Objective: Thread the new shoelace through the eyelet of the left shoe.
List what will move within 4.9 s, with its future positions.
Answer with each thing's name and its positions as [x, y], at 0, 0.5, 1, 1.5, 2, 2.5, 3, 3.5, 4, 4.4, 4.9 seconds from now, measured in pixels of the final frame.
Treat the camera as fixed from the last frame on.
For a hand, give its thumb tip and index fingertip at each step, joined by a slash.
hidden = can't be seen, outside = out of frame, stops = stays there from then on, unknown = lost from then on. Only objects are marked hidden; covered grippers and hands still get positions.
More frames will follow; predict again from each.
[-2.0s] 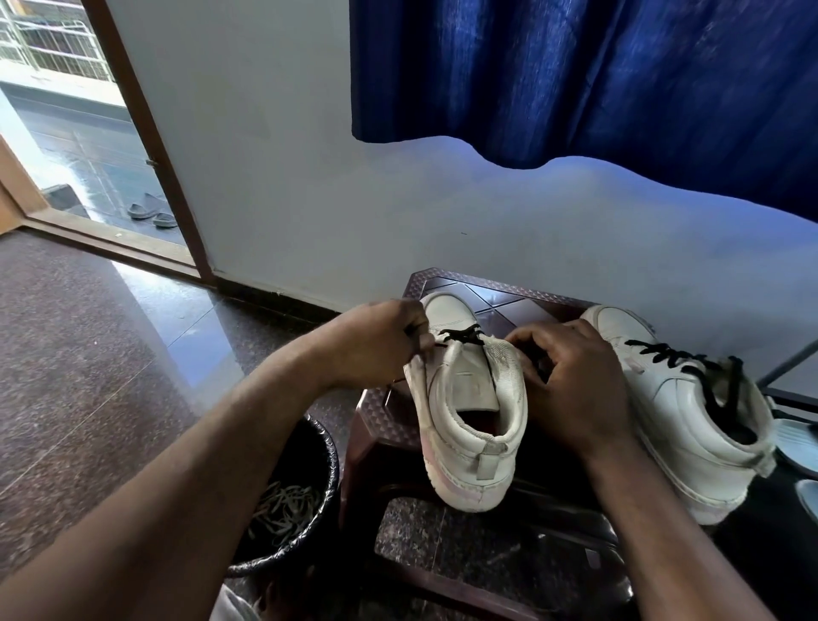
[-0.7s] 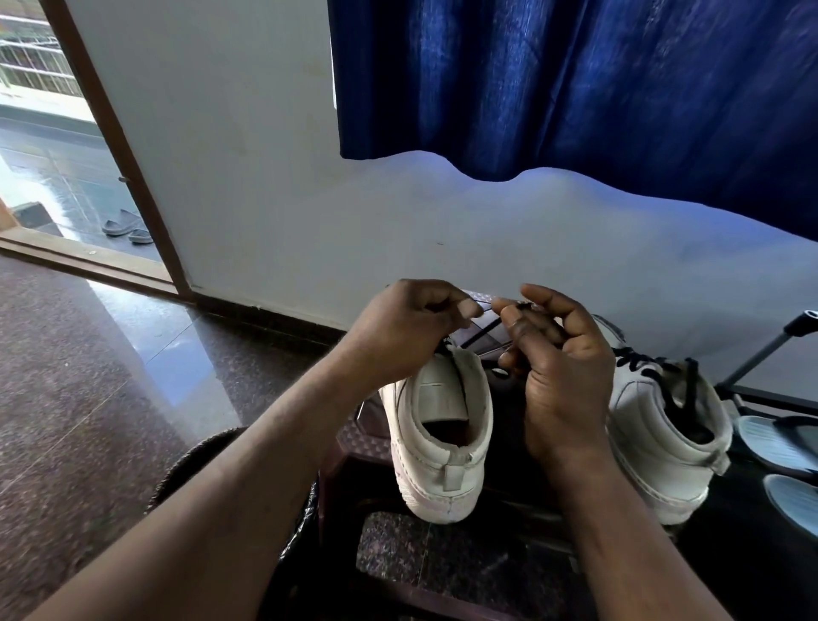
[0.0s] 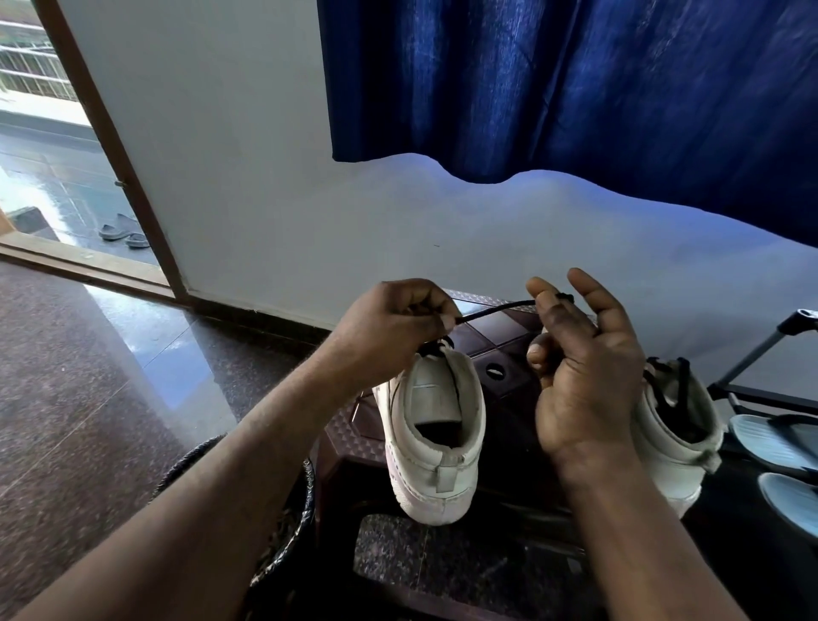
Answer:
black shoelace: [492, 310] [483, 309] [483, 333] [486, 309] [482, 315] [441, 331] [443, 339] stops
left hand: [453, 318]/[456, 323] [440, 319]/[443, 329] [471, 311]/[469, 317] [435, 317]/[444, 322] [455, 320]/[458, 329] [452, 354]/[412, 349] [422, 347]/[413, 358] [423, 353]/[409, 362] [433, 349]/[429, 359] [431, 341]/[431, 355] [434, 337]/[426, 357]
right hand: [542, 301]/[568, 273] [537, 300]/[563, 270] [515, 307]/[544, 273] [533, 302]/[561, 271] [523, 309]/[543, 282] [470, 329]/[470, 330] [464, 336]/[468, 340] [447, 350]/[450, 347] [435, 364]/[452, 365] [433, 359]/[448, 364] [439, 358]/[447, 362]

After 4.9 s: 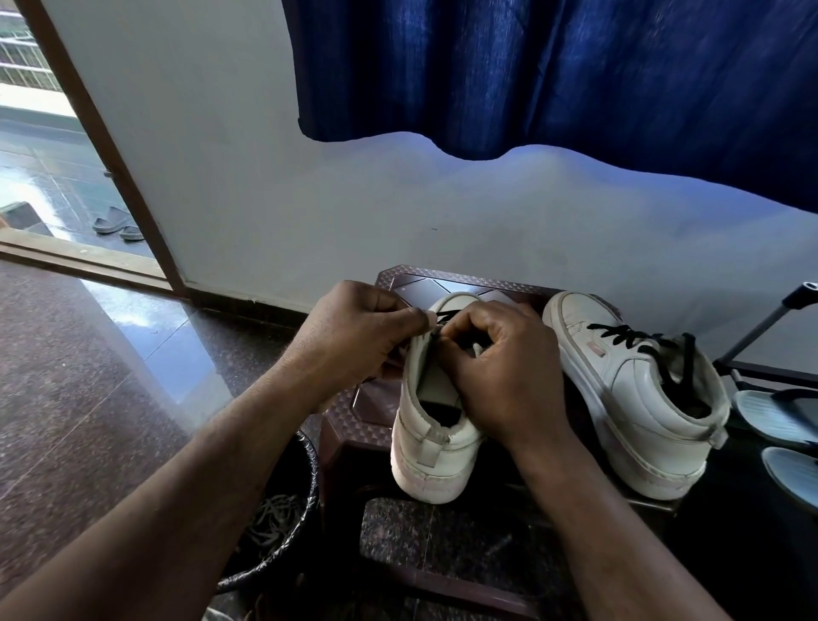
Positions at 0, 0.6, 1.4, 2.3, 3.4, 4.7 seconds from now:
white sneaker: [432, 402] [433, 401] [439, 401] [448, 399] stops
black shoelace: [444, 320] [436, 320] [445, 321] [463, 331] stops
left hand: [434, 319]/[426, 339] [428, 322]/[417, 343] [415, 341]/[424, 348] [400, 343]/[413, 351] [408, 328]/[414, 338] [394, 343]/[409, 340]
right hand: [439, 340]/[448, 344] [438, 337]/[441, 330] [463, 330]/[462, 318] [510, 296]/[519, 290] [522, 312]/[514, 298] [501, 309]/[503, 307]

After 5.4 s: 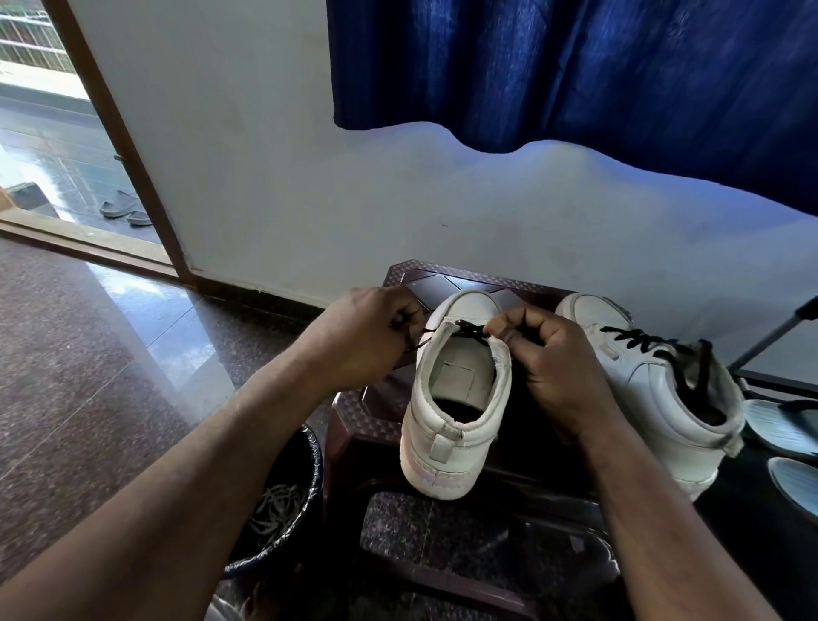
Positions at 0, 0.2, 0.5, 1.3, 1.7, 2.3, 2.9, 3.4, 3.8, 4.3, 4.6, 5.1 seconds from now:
left hand: [400, 332]/[415, 335] [436, 328]/[438, 327] [428, 324]/[430, 333] [420, 321]/[416, 332] [429, 323]/[426, 327] [402, 339]/[434, 334] [488, 295]/[479, 303] [464, 331]/[478, 327] [469, 323]/[477, 320] [442, 322]/[442, 334] [443, 328]/[437, 346] [415, 324]/[432, 328]
right hand: [490, 324]/[488, 332] [498, 319]/[485, 331] [461, 330]/[465, 337] [472, 311]/[469, 337] [492, 345]/[495, 338] [489, 339]/[497, 335] [495, 327]/[486, 333] [494, 331]/[483, 333] [487, 325]/[475, 334] [479, 330]/[481, 335] [475, 325]/[470, 340] [452, 322]/[453, 339]

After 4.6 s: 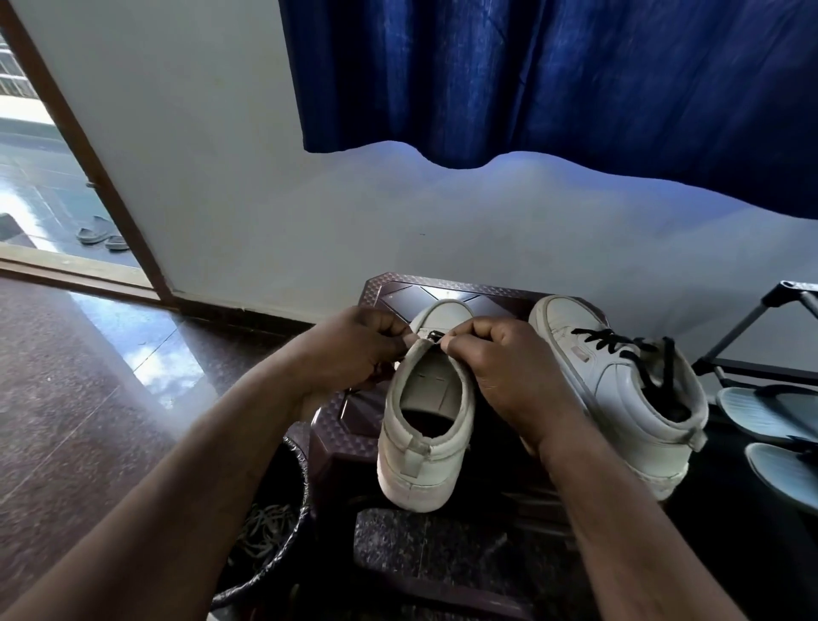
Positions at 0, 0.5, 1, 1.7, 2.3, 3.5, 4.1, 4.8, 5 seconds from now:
black shoelace: [435, 337] [430, 334] [428, 335] [431, 335] [431, 337] [441, 341] [437, 342] [425, 322] [442, 319]
left hand: [416, 342]/[411, 360] [387, 339]/[404, 342] [386, 337]/[404, 340] [410, 332]/[406, 344] [375, 347]/[396, 354] [409, 352]/[410, 351] [379, 355]/[402, 359] [437, 288]/[437, 267] [435, 303]/[443, 284]
right hand: [445, 337]/[441, 352] [422, 336]/[424, 352] [419, 340]/[419, 353] [432, 345]/[429, 355] [439, 339]/[444, 352] [468, 332]/[463, 336] [463, 332]/[458, 341] [430, 328]/[425, 318] [444, 313]/[443, 323]

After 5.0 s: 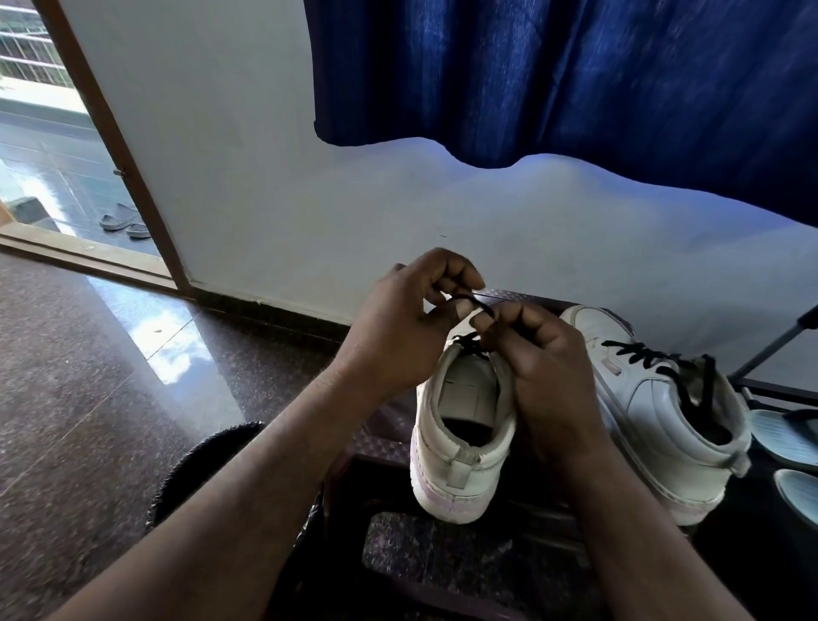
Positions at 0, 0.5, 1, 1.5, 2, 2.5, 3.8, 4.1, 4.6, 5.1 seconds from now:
black shoelace: [474, 323] [497, 327] [511, 318] [488, 341] [484, 331] [477, 340] [473, 341] [474, 339] [477, 336] [481, 335]
left hand: [468, 307]/[477, 288] [480, 319]/[454, 327] [481, 323]/[480, 346] [492, 319]/[491, 331] [464, 315]/[461, 323] [435, 300]/[432, 306] [404, 298]/[413, 323] [431, 295]/[424, 308] [455, 309]/[450, 321] [475, 315]/[468, 322]
right hand: [477, 317]/[476, 328] [541, 307]/[540, 309] [596, 293]/[601, 290] [542, 314]/[579, 282] [583, 287]/[574, 308] [641, 293]/[634, 305] [622, 299]/[609, 308] [546, 309]/[539, 321] [531, 314]/[524, 328] [514, 315]/[508, 336]

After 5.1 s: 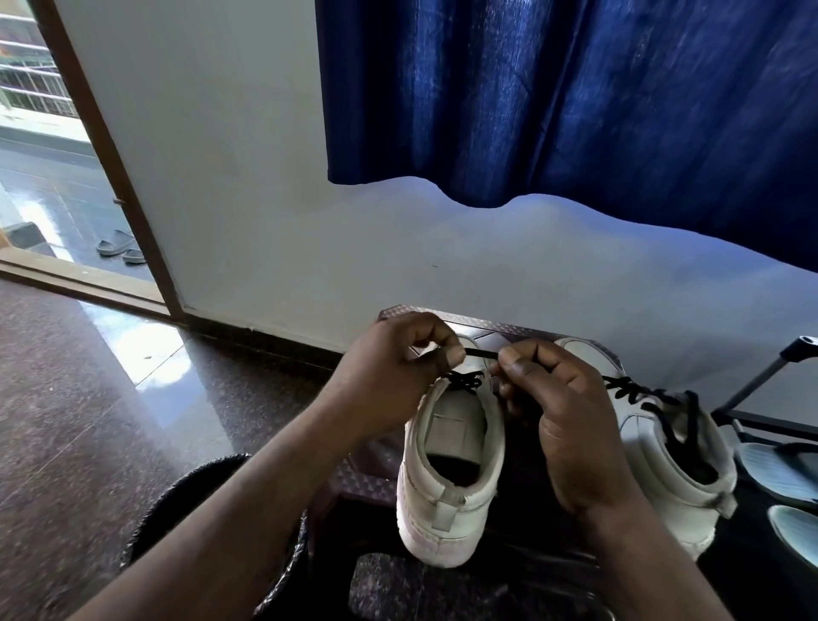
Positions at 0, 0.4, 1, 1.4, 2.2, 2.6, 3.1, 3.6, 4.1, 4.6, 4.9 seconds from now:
black shoelace: [468, 371] [472, 372] [466, 379] [477, 379] [471, 386] [467, 381] [467, 382] [477, 393] stops
left hand: [461, 350]/[455, 357] [471, 348]/[466, 360] [459, 348]/[468, 355] [481, 371]/[487, 369] [470, 398]/[468, 379] [470, 386]/[465, 372] [464, 390]/[463, 379] [471, 391]/[462, 381] [470, 386]/[463, 381] stops
right hand: [500, 351]/[494, 373] [492, 350]/[492, 369] [470, 397]/[488, 390] [513, 413]/[499, 413] [499, 404]/[487, 403] [497, 399]/[484, 395] [503, 401]/[483, 399] [558, 369]/[554, 371] [551, 359]/[552, 373] [493, 373]/[482, 393] [565, 352]/[558, 370]

